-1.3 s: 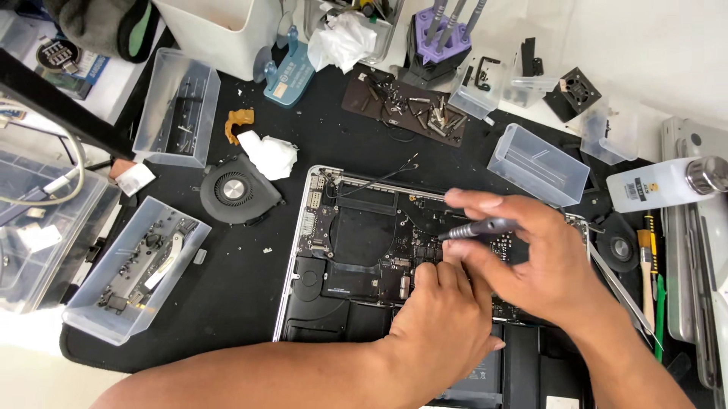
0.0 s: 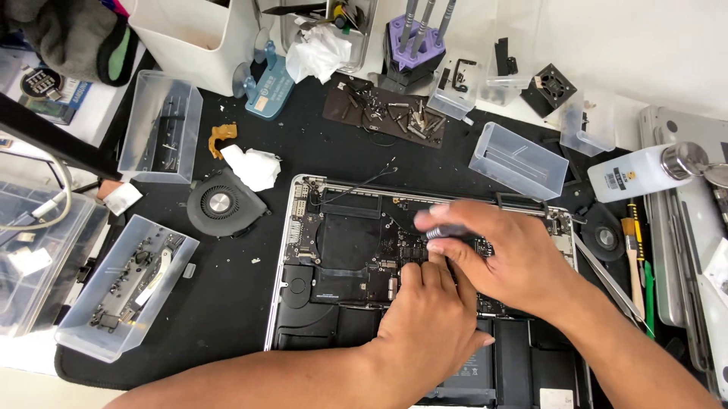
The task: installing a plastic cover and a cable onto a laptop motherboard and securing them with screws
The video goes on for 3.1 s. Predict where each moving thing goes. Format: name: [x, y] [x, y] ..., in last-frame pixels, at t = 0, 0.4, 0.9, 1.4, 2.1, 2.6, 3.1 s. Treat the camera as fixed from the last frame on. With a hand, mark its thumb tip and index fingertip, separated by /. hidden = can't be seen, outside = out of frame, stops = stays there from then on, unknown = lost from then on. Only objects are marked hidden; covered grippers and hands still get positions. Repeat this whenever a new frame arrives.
silver precision screwdriver: [450, 232] [452, 226] [597, 211] [549, 230] [510, 226] [505, 226] [486, 225]
left hand: [489, 336]/[447, 266] [487, 337]/[447, 283] [473, 302]/[435, 253] [466, 307]/[429, 255] [465, 305]/[427, 257] [398, 212]/[416, 215] [378, 199]/[393, 202]
right hand: [440, 244]/[437, 217] [441, 231]/[447, 202] [561, 220]/[639, 180] [519, 243]/[569, 209] [499, 236]/[509, 206] [484, 240]/[524, 203] [468, 238]/[498, 202]

